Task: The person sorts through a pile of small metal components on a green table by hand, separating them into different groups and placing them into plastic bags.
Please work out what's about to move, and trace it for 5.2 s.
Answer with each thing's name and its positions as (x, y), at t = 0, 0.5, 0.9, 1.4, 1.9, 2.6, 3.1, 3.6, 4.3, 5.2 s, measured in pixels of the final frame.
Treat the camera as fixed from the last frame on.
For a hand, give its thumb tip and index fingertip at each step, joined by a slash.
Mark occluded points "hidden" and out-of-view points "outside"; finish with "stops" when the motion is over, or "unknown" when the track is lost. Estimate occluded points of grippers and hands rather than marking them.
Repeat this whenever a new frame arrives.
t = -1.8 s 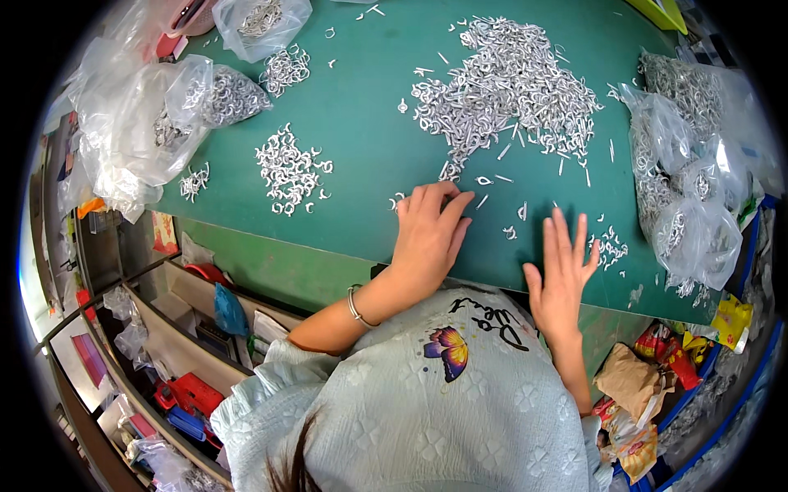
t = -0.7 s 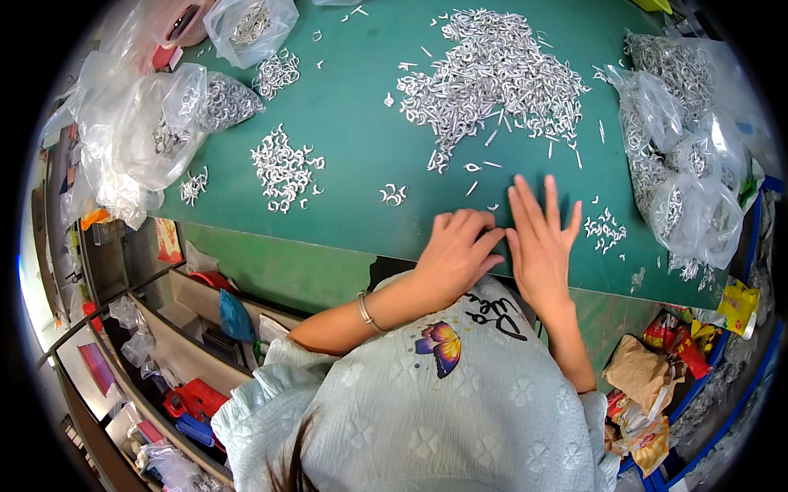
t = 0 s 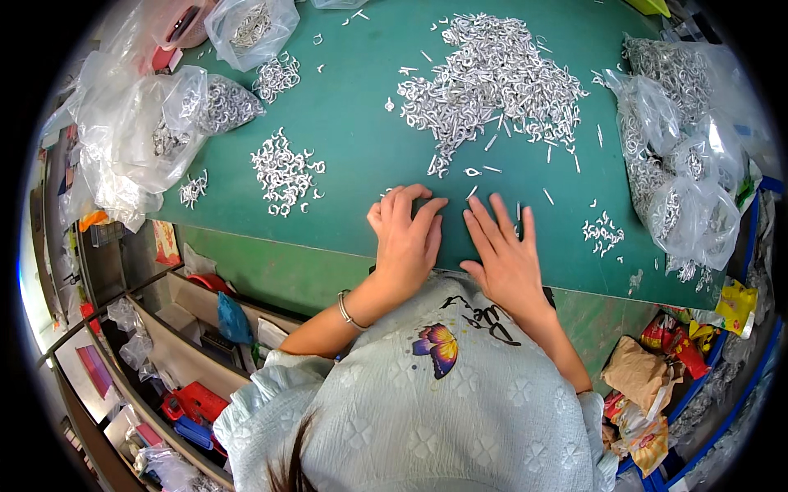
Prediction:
left hand: (430, 221)/(440, 201) (463, 227)/(476, 206) (485, 225)/(508, 205) (473, 197)/(481, 174) (438, 203)/(441, 179) (460, 220)/(468, 191) (452, 211)/(460, 186) (461, 218)/(469, 196) (474, 222)/(483, 198) (488, 215)/(500, 180)
right hand: (466, 269)/(472, 217) (556, 259)/(581, 223) (522, 244)/(544, 200) (535, 147)/(554, 108) (470, 181)/(494, 134) (498, 232)/(492, 185) (507, 228)/(500, 192) (524, 246)/(518, 210) (527, 222)/(541, 176) (527, 246)/(534, 202)

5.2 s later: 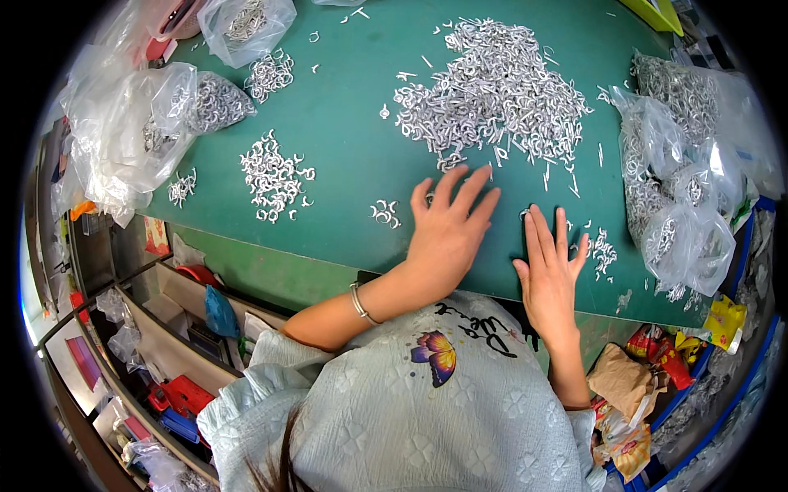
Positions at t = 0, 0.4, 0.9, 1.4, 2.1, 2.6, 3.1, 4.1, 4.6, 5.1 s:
small bunch of curved metal pieces: (385, 214) (385, 214) (385, 214) (385, 214) (385, 214) (383, 208) (368, 195) (299, 173) hidden hidden
bunch of mixed metal pins and hooks: hidden hidden hidden hidden hidden hidden hidden hidden (454, 185) (439, 171)
left hand: (480, 228)/(495, 195) (500, 234)/(505, 227) (448, 247)/(455, 227) (435, 222)/(442, 202) (425, 244)/(424, 220) (433, 244)/(434, 226) (405, 212)/(402, 199) (339, 186)/(335, 173) (400, 187)/(402, 154) (420, 202)/(436, 162)
right hand: (517, 261)/(528, 218) (510, 268)/(516, 228) (526, 263)/(546, 225) (467, 247)/(462, 208) (466, 271)/(469, 232) (512, 276)/(527, 236) (486, 217)/(495, 188) (483, 196)/(486, 170) (437, 257)/(436, 202) (436, 205)/(439, 152)

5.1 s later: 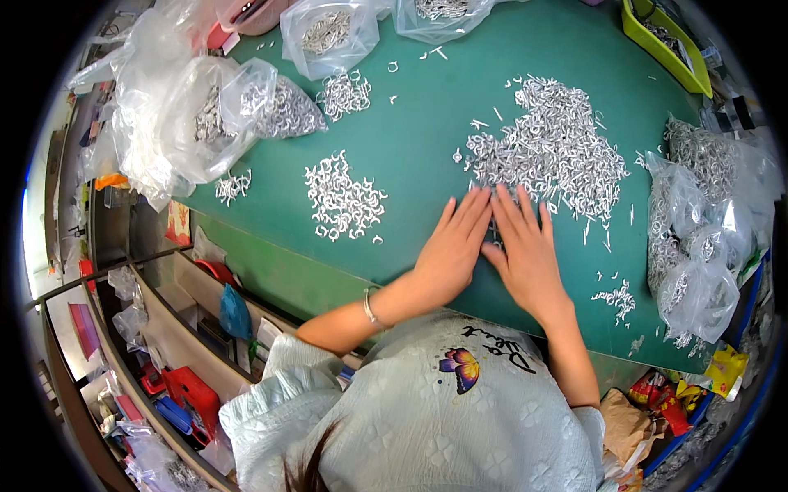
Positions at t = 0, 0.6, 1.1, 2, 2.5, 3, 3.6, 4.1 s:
bunch of mixed metal pins and hooks: (495, 215) (515, 241) (515, 248) (527, 258) (518, 251) stops
left hand: (472, 241)/(493, 207) (480, 272)/(504, 243) (470, 272)/(487, 236) (486, 283)/(514, 255) (497, 317)/(520, 300) (509, 313)/(530, 299) (497, 303)/(505, 295) (450, 280)/(466, 268)
right hand: (487, 245)/(497, 198) (503, 288)/(518, 241) (504, 294)/(517, 247) (497, 335)/(518, 290) (547, 305)/(569, 271) (543, 302)/(556, 274) (574, 269)/(580, 266) (598, 284)/(604, 281)

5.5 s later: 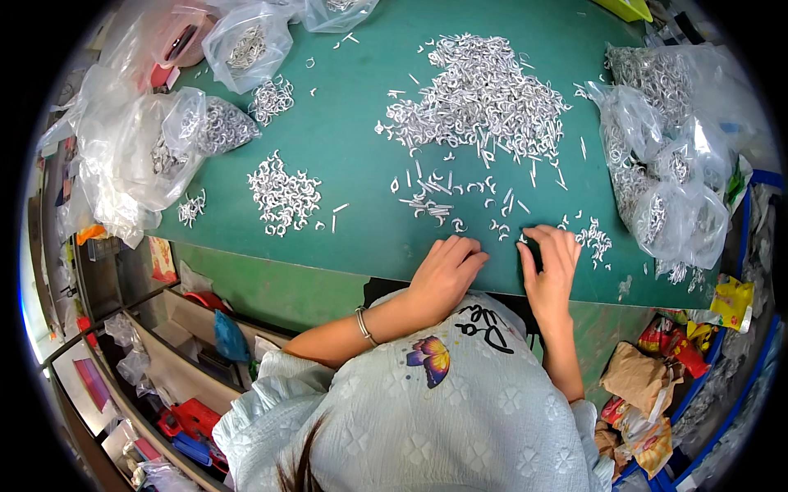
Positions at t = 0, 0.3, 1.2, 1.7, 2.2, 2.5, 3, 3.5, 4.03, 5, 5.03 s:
left hand: (477, 269)/(486, 257) (482, 273)/(489, 254) (466, 276)/(471, 264) (457, 270)/(465, 260) (463, 272)/(471, 257) (469, 268)/(481, 246) (469, 274)/(477, 252) (450, 276)/(455, 261) (412, 261)/(415, 245) (367, 243)/(364, 221) (369, 243)/(365, 222)
right hand: (521, 248)/(526, 237) (498, 262)/(502, 251) (503, 225)/(507, 212) (497, 210)/(501, 200) (490, 229)/(495, 217) (488, 205)/(485, 190) (482, 225)/(478, 205) (475, 241)/(473, 221) (488, 234)/(488, 222) (440, 236)/(434, 222) (436, 237)/(430, 222)

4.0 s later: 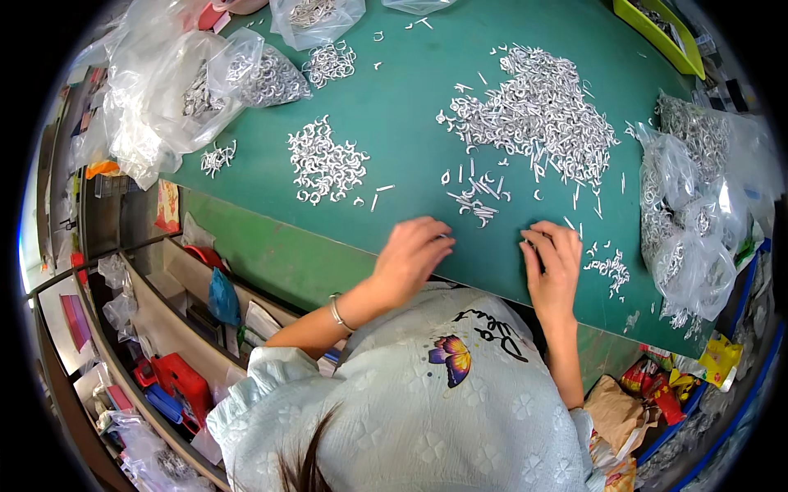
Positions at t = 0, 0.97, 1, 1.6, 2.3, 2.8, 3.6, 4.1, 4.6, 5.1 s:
straight metal pin: (374, 203) hidden hidden hidden (389, 191) (398, 184) stops
left hand: (443, 255)/(450, 241) (401, 228)/(403, 205) (402, 229)/(404, 207) (369, 210)/(374, 196) (392, 199)/(390, 190) (419, 277)/(427, 290) (510, 295)/(517, 307) (553, 211)/(566, 211) (617, 224)/(628, 231) (545, 251)/(560, 237)
right hand: (522, 245)/(526, 233) (477, 237)/(476, 221) (474, 237)/(472, 221) (406, 255)/(397, 217) (425, 267)/(426, 225) (428, 265)/(427, 227) (593, 289)/(601, 278) (577, 254)/(586, 254) (607, 280)/(615, 274) (582, 271)/(590, 264)

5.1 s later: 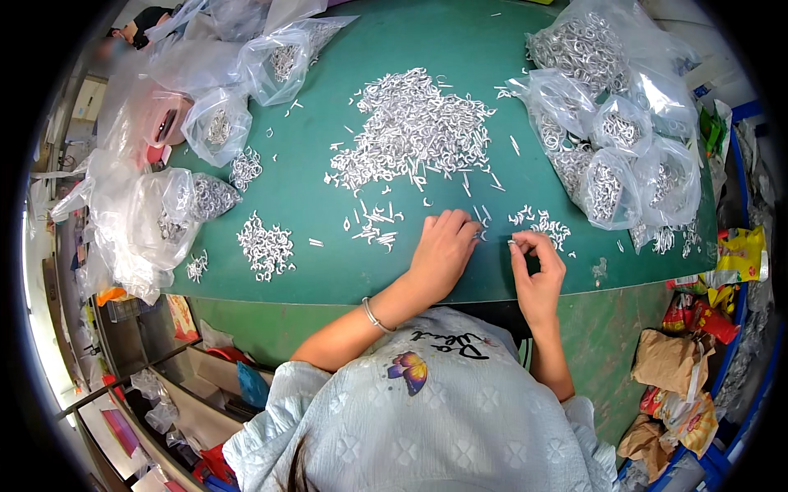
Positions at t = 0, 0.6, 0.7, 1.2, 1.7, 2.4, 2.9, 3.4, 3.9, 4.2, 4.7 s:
bunch of mixed metal pins and hooks: (376, 226) (376, 226) (376, 226) (376, 226) (376, 226) (376, 226) (376, 226) (376, 226) (376, 226) (385, 219) (402, 216)
handful of metal hooks: hidden (472, 246) (472, 250) (443, 308) (439, 308) (441, 315) (436, 313) (436, 316) (426, 319) stops
left hand: (473, 246)/(479, 227) (465, 296)/(473, 284) (459, 321)/(473, 318) (451, 298)/(471, 298) (442, 300)/(462, 294) (441, 298)/(458, 298) (442, 296)/(457, 300) (438, 297)/(456, 303) (433, 302)/(449, 301) (434, 300)/(452, 293) (432, 299)/(448, 290)
right hand: (514, 247)/(517, 237) (490, 242)/(489, 233) (484, 255)/(483, 246) (453, 308)/(448, 301) (478, 234)/(482, 226) (434, 254)/(431, 219) (434, 271)/(419, 223) (429, 304)/(414, 265) (432, 279)/(417, 237) (417, 274)/(400, 226) (449, 307)/(440, 257)

